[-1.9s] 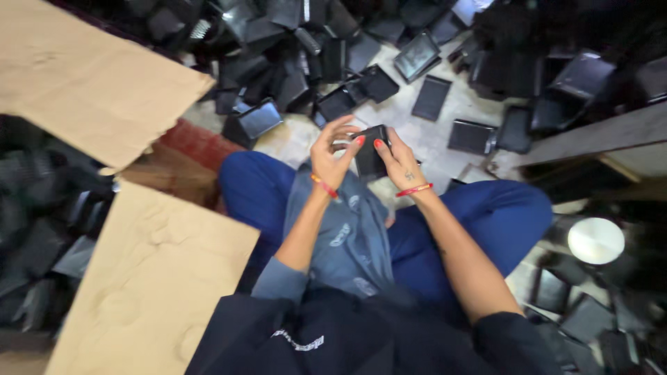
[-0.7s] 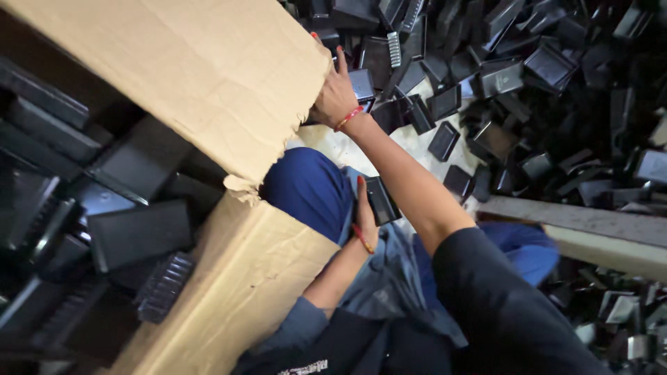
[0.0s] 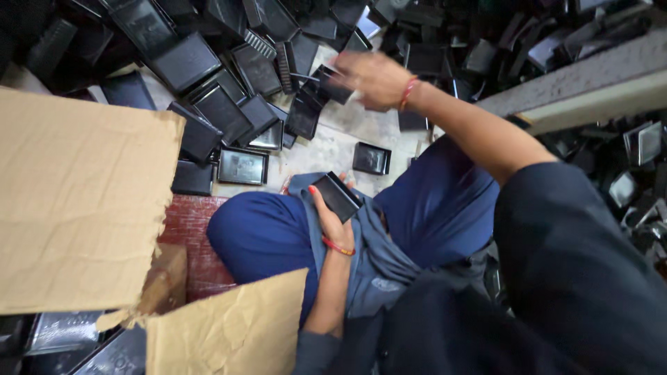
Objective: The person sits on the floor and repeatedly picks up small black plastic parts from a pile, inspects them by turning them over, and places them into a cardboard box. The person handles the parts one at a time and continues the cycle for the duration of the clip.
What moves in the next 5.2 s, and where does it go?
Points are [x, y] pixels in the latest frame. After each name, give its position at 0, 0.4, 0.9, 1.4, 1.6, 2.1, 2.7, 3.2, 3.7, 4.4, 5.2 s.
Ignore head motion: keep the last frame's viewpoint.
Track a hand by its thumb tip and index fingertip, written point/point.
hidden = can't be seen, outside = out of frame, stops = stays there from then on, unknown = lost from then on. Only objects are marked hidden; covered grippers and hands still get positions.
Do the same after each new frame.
black plastic tray half: [337, 197] [339, 196] [338, 193] [331, 192] [336, 188] [341, 180] [334, 190] [366, 178] [384, 137] [332, 142] [333, 150]
black plastic tray half: hidden hidden [361, 67] [356, 71] [369, 116] [339, 166] [347, 184] [375, 174] [388, 139] hidden hidden
glossy black plastic tray: hidden [376, 97] [378, 102] [384, 97] [384, 97] [384, 97] [384, 97] [384, 97] [384, 97] [384, 97] [354, 137]
left hand: [309, 187]/[333, 171] [313, 185]/[332, 172] [315, 179]/[334, 171] [306, 182]/[328, 169] [311, 180]/[335, 166] [350, 192]/[332, 167] [317, 174]/[310, 158] [382, 188]/[356, 160] [377, 137]/[370, 117] [320, 148]/[311, 136] [348, 156]/[336, 136]
right hand: [358, 102]/[332, 79] [349, 60]/[333, 51] [372, 98]/[381, 87] [362, 63]/[370, 62] [381, 119]/[385, 108] [341, 172]/[339, 175] [359, 181]/[342, 156] [380, 164]/[362, 150] [401, 111]/[397, 117] [383, 105]/[369, 81] [361, 134]/[351, 127]

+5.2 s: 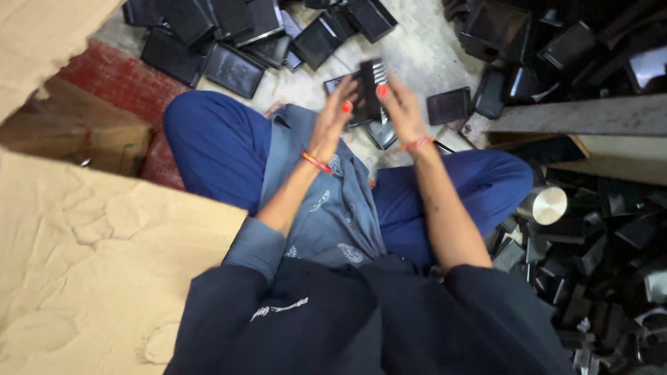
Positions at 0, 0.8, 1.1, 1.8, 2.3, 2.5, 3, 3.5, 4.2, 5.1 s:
glossy black plastic tray: [370, 90] [293, 146] [292, 131] [302, 134] [298, 136] [296, 134] [293, 133] [299, 136] [301, 138] [311, 145]
left hand: [351, 107]/[350, 81] [245, 117]/[310, 98] [253, 112]/[298, 86] [270, 114]/[309, 95] [264, 118]/[303, 99] [260, 118]/[294, 99] [255, 108]/[298, 99] [266, 111]/[303, 103] [271, 113]/[306, 105] [295, 132]/[302, 113]
right hand: [379, 89]/[375, 78] [249, 40]/[243, 4] [287, 52]/[290, 34] [313, 59]/[312, 33] [309, 35]/[303, 4] [351, 16]/outside [431, 56]/[444, 38] outside outside [308, 164]/[321, 108]

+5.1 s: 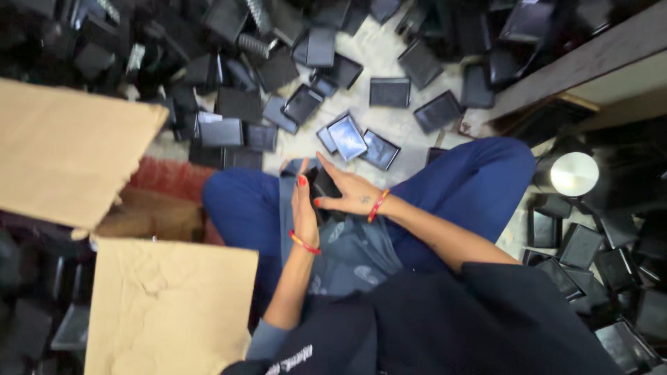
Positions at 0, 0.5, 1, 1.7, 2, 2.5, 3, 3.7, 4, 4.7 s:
glossy black plastic tray: [314, 184] [317, 181] [325, 166] [326, 161] [316, 128] [335, 123] stops
black plastic tray half: [327, 184] [328, 178] [333, 167] [364, 130] [367, 118] [340, 142] [315, 184] [330, 185] [331, 182] [335, 177]
left hand: [299, 178]/[307, 162] [296, 167]/[306, 148] [321, 168]/[317, 150] [326, 163]/[322, 157] [311, 125]/[303, 114] [336, 129]/[333, 119] [281, 176]/[320, 159] [301, 173]/[336, 159] [303, 169]/[337, 156] [309, 167]/[337, 155]
right hand: [319, 201]/[321, 153] [323, 168]/[314, 144] [329, 169]/[319, 150] [350, 124]/[364, 125] [380, 107]/[388, 105] [348, 136]/[350, 128] [413, 83]/[418, 75] [411, 23]/[404, 14] [409, 28]/[421, 20] [391, 85]/[390, 51]

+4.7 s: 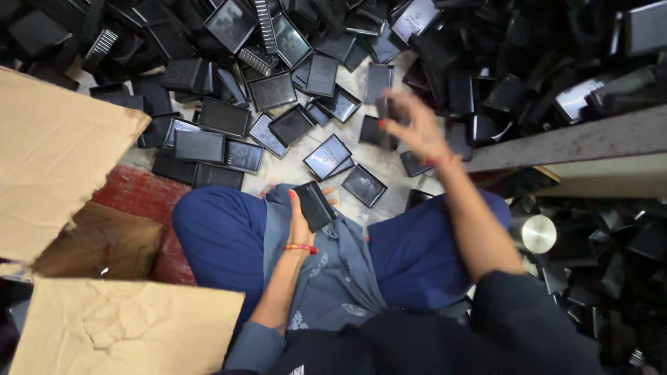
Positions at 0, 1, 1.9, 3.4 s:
black plastic tray half: [314, 205] [307, 206] [331, 230] [325, 158]
black plastic tray half: [396, 110] [317, 205] [337, 224] [330, 165]
left hand: [288, 193]/[318, 183] [293, 192]/[301, 181] [345, 233]/[333, 214] [335, 184]/[309, 143]
right hand: [386, 126]/[388, 95] [317, 204]/[312, 178] [331, 208]/[347, 205] [407, 143]/[401, 142]

